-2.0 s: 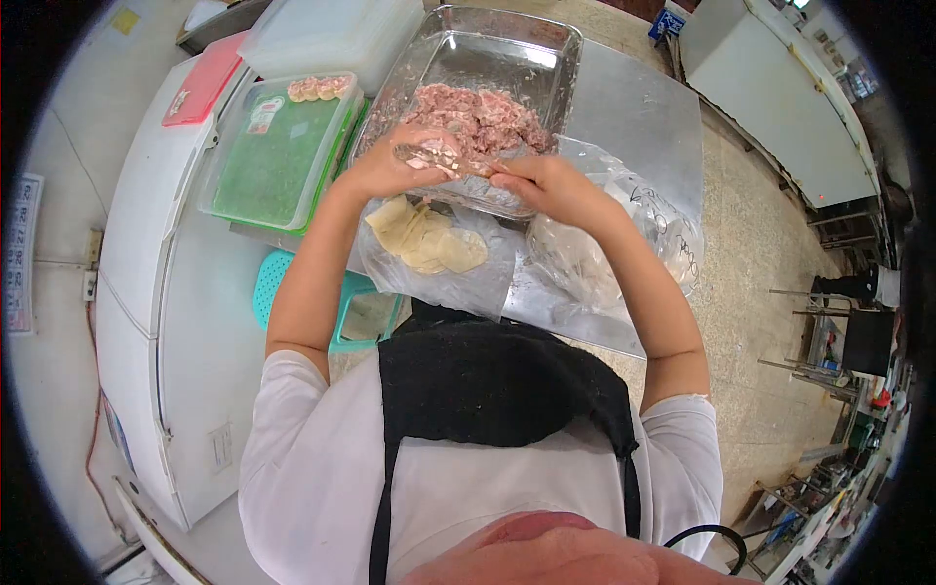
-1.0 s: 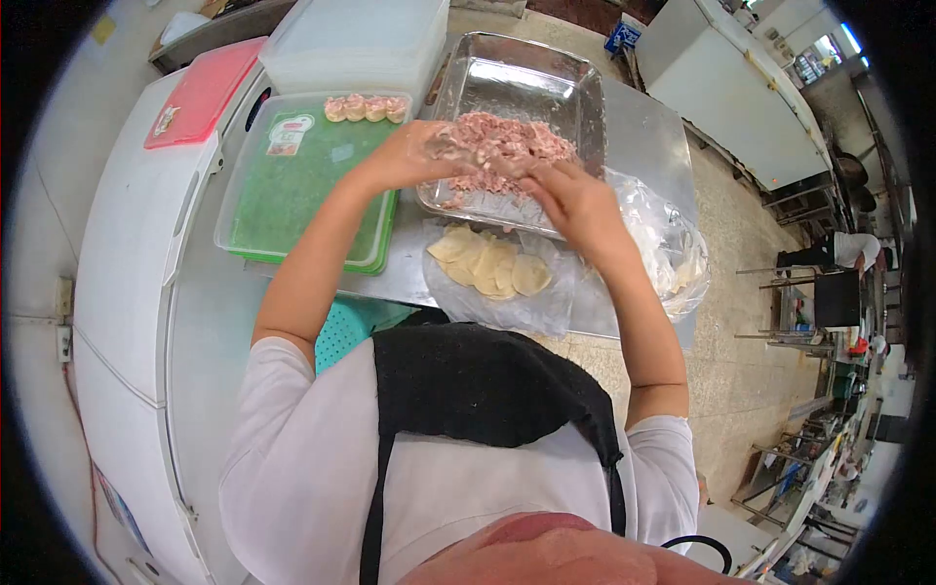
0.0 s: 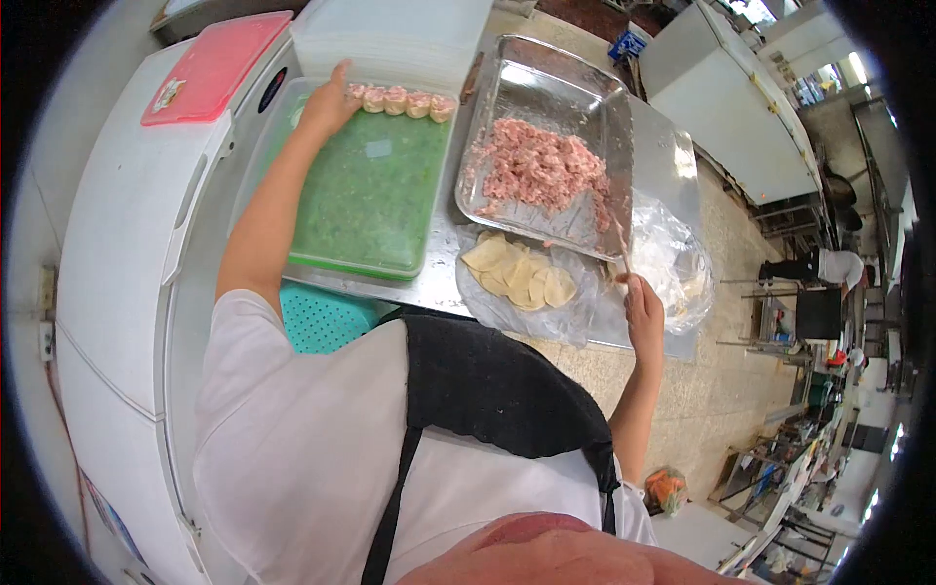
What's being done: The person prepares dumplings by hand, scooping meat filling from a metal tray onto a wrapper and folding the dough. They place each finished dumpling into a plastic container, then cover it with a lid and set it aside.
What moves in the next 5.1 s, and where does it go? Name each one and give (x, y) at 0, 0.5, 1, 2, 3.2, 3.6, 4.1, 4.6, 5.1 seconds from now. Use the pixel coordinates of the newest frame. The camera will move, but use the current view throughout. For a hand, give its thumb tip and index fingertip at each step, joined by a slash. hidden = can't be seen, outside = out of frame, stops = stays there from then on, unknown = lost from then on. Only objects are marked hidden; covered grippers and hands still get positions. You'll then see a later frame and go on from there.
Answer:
flat filling spatula: (624, 254) (577, 184) (555, 224) (521, 222) (580, 206) (555, 208) (544, 195) (545, 208) (557, 212)
dumpling wrapper / meat dumpling: hidden hidden hidden (499, 253) (509, 234) (509, 262) (510, 260) (530, 239) (489, 234)
round pale dumpling wrapper: hidden hidden hidden hidden hidden hidden hidden (518, 232) (550, 262)
left hand: (361, 98)/(349, 64) (507, 223)/(506, 208) (496, 248)/(491, 244) (495, 250)/(494, 244) (510, 230)/(502, 224) (515, 261)/(516, 253) (507, 257)/(516, 249) (520, 222)/(527, 219) (467, 216)/(470, 208)
right hand: (632, 276)/(618, 278) (590, 180)/(592, 187) (574, 229)/(575, 229) (537, 224)/(542, 223) (591, 202)/(595, 205) (574, 208)/(581, 211) (567, 205)/(573, 210) (561, 227)/(562, 230) (584, 222)/(590, 228)

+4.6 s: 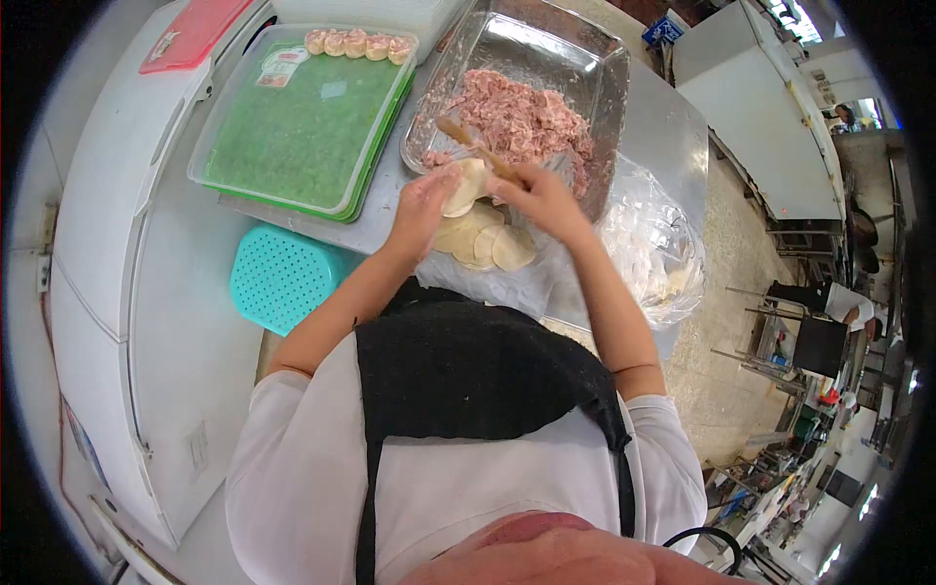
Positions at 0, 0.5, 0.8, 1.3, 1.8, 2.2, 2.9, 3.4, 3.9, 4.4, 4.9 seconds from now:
flat filling spatula: (483, 152) (506, 162) (481, 171) (492, 148) (536, 151) (528, 158) (601, 171) (564, 148) (484, 149) (580, 181) (532, 139)
dumpling wrapper / meat dumpling: (464, 186) (422, 178) (447, 198) (466, 111) (468, 121) (476, 117) (560, 165) (514, 136) (426, 132) (482, 98) (489, 102)
round pale dumpling wrapper: (468, 183) (500, 220) stops
left hand: (452, 167)/(468, 165) (394, 156)/(405, 150) (446, 194)/(451, 187) (402, 77)/(449, 81) (415, 75)/(471, 87) (425, 76)/(472, 87) (560, 187)/(560, 150) (520, 164)/(516, 116) (452, 153)/(467, 125) (489, 133)/(500, 87) (497, 140)/(514, 101)
right hand: (496, 174)/(505, 181) (536, 175)/(548, 185) (493, 171)/(510, 180) (516, 162)/(516, 151) (553, 168)/(555, 160) (558, 178)/(557, 164) (628, 191)/(620, 175) (598, 178)/(595, 160) (513, 181)/(516, 164) (588, 204)/(591, 201) (561, 183)/(571, 168)

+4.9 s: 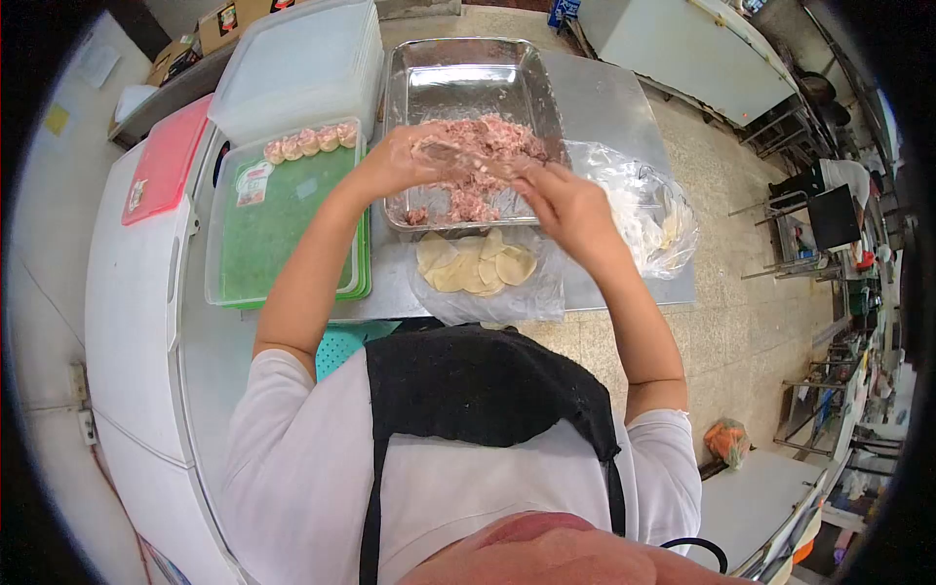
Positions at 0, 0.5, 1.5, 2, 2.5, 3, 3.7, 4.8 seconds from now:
flat filling spatula: (480, 162) (437, 178) (491, 158) (443, 163) (516, 222) (537, 229) (511, 195) (456, 205)
dumpling wrapper / meat dumpling: (433, 149) (398, 168) (451, 148) (373, 149) (252, 159) (259, 154) stops
left hand: (454, 176)/(454, 139) (423, 198)/(425, 154) (480, 169)/(469, 125) (395, 166)/(389, 132) (260, 163)/(238, 140) (269, 159)/(234, 131) (523, 261)/(520, 249) (445, 256)/(444, 244)
right hand: (518, 187)/(521, 171) (468, 205)/(467, 194) (527, 182)/(522, 170) (480, 188)/(482, 179) (526, 248)/(520, 239) (548, 257)/(539, 247) (530, 192)/(534, 194) (466, 195)/(470, 195)

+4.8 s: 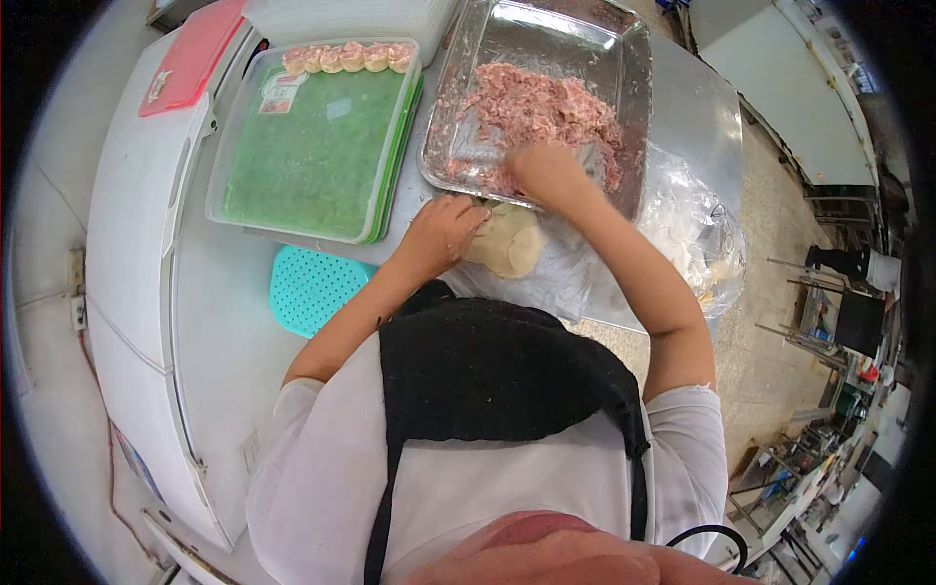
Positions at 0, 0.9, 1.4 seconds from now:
right hand: (520, 166)/(524, 166) (509, 177)/(520, 187) (506, 175)/(520, 177)

